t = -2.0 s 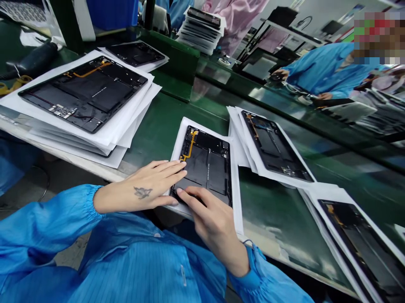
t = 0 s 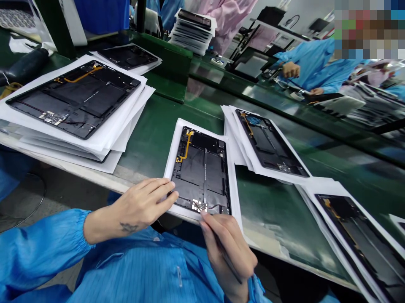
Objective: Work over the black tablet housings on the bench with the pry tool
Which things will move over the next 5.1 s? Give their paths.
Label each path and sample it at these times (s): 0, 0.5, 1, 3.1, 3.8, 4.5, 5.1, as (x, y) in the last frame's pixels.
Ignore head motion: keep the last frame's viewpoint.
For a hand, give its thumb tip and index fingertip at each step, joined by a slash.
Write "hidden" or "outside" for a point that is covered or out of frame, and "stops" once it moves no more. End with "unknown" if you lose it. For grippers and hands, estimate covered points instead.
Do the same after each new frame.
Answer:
black pry tool: (227, 259) (210, 207) (237, 224) hidden (314, 168) (262, 248) (208, 232)
black tablet housing on white sheet: (270, 142) (270, 142) (270, 142) hidden (276, 132) (204, 170) (204, 169)
left hand: (163, 199)/(177, 194) (172, 205)/(181, 194) (164, 202)/(178, 196) (93, 66)/(91, 41) (237, 150)/(232, 151) (182, 165)/(183, 146) (180, 189)/(177, 192)
right hand: (205, 221)/(198, 213) (189, 198)/(181, 198) (205, 208)/(199, 207) unknown

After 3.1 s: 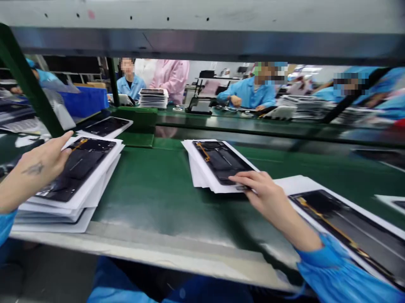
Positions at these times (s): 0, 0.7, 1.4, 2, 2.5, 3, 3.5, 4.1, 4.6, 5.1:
black pry tool: hidden (242, 179) (203, 265) (172, 268) (159, 259) (163, 251) (162, 266) (154, 267) hidden hidden
black tablet housing on white sheet: hidden (220, 156) (176, 203) stops
left hand: (70, 150)/(71, 136) (180, 180)/(184, 180) (149, 204)/(151, 186) (149, 229)/(149, 232) (147, 234)/(144, 237) (147, 231)/(150, 231) (141, 232)/(144, 235) (131, 240)/(143, 229) (136, 244)/(144, 233) (142, 241)/(149, 212)

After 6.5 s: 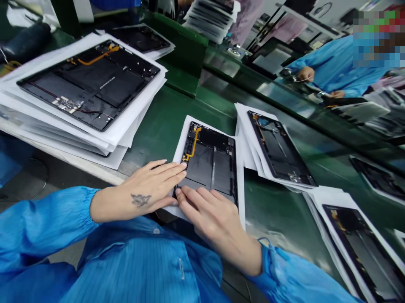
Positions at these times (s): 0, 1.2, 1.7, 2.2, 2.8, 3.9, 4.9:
black pry tool: hidden (225, 262) (221, 212) (218, 214) (243, 240) (242, 266) (252, 247)
left hand: (177, 199)/(187, 176) (170, 200)/(183, 194) (177, 208)/(188, 195) (170, 203)/(181, 199) (182, 204)/(188, 200) (184, 204)/(196, 200) (179, 170)/(184, 144)
right hand: (187, 202)/(179, 199) (206, 223)/(200, 216) (198, 199)/(189, 198) (196, 200)/(187, 201) (217, 216)/(210, 215) (215, 226)/(208, 222) (222, 220)/(216, 218)

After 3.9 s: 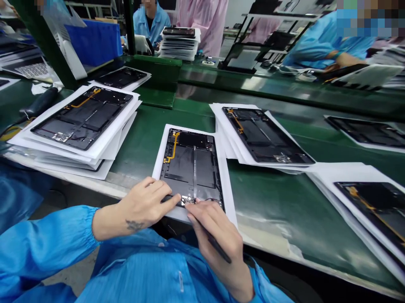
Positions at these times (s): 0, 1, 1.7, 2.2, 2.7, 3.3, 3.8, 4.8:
black pry tool: (216, 246) (225, 227) (239, 217) (248, 210) (275, 166) (270, 160) (257, 195) (191, 233)
black tablet housing on white sheet: (191, 168) (191, 168) (147, 123) (86, 115) stops
black tablet housing on white sheet: (266, 135) (266, 135) (266, 135) (266, 135) (266, 135) (254, 131) (237, 143) (193, 173)
left hand: (166, 200)/(178, 195) (155, 170)/(160, 148) (128, 104)/(126, 110) (76, 89)/(68, 70) (169, 164)/(194, 150) (182, 165)/(204, 159) (240, 132)/(231, 137) (162, 191)/(160, 194)
right hand: (194, 214)/(182, 209) (199, 207)/(191, 206) unknown

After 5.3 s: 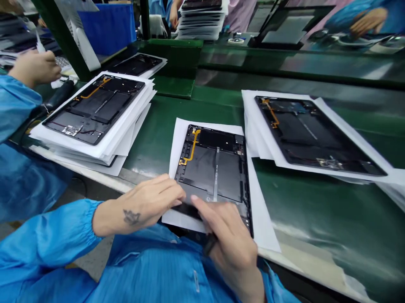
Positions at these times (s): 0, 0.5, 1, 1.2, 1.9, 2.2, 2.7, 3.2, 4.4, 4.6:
black pry tool: (209, 243) (189, 223) (189, 221) (189, 223) (181, 232) (180, 233) (193, 221) (206, 209) (197, 204) (196, 203)
left hand: (171, 197)/(179, 205) (168, 196)/(173, 193) (173, 196)/(175, 198) (172, 193)/(173, 196) (162, 193)/(170, 192) (157, 198)/(170, 192) (161, 204)/(172, 198) (175, 207)/(184, 181) (178, 206)/(185, 182) (173, 205)/(182, 184)
right hand: (208, 216)/(193, 200) (188, 204)/(177, 207) (186, 202)/(177, 206) (185, 202)/(177, 200) (187, 210)/(173, 196) (188, 209)/(172, 196) (206, 209)/(198, 180) (200, 206)/(181, 197) (181, 207)/(181, 210) (189, 207)/(178, 200)

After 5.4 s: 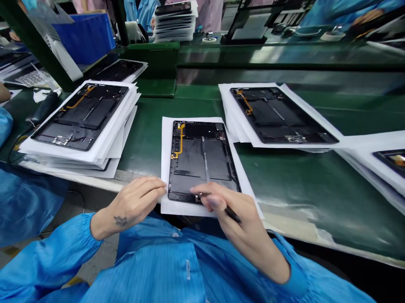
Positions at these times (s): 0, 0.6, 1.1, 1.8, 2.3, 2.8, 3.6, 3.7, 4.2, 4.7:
black pry tool: (228, 210) (174, 180) (176, 180) (177, 180) (221, 216) (221, 252) (219, 245) (220, 244) (207, 194) (205, 196)
left hand: (158, 195)/(168, 192) (160, 198)/(166, 195) (160, 199)/(167, 196) (159, 197)/(167, 195) (157, 194)/(168, 189) (161, 194)/(172, 189) (158, 195)/(173, 191) (160, 197)/(174, 192) (168, 202)/(181, 191) (160, 200)/(173, 193)
right hand: (204, 191)/(191, 195) (169, 192)/(179, 192) (164, 195)/(181, 192) (170, 193)/(180, 192) (201, 198)/(181, 195) (198, 210)/(186, 201) (204, 211)/(189, 201) (208, 213)/(193, 203) (186, 187)/(179, 192) (183, 190)/(176, 195)

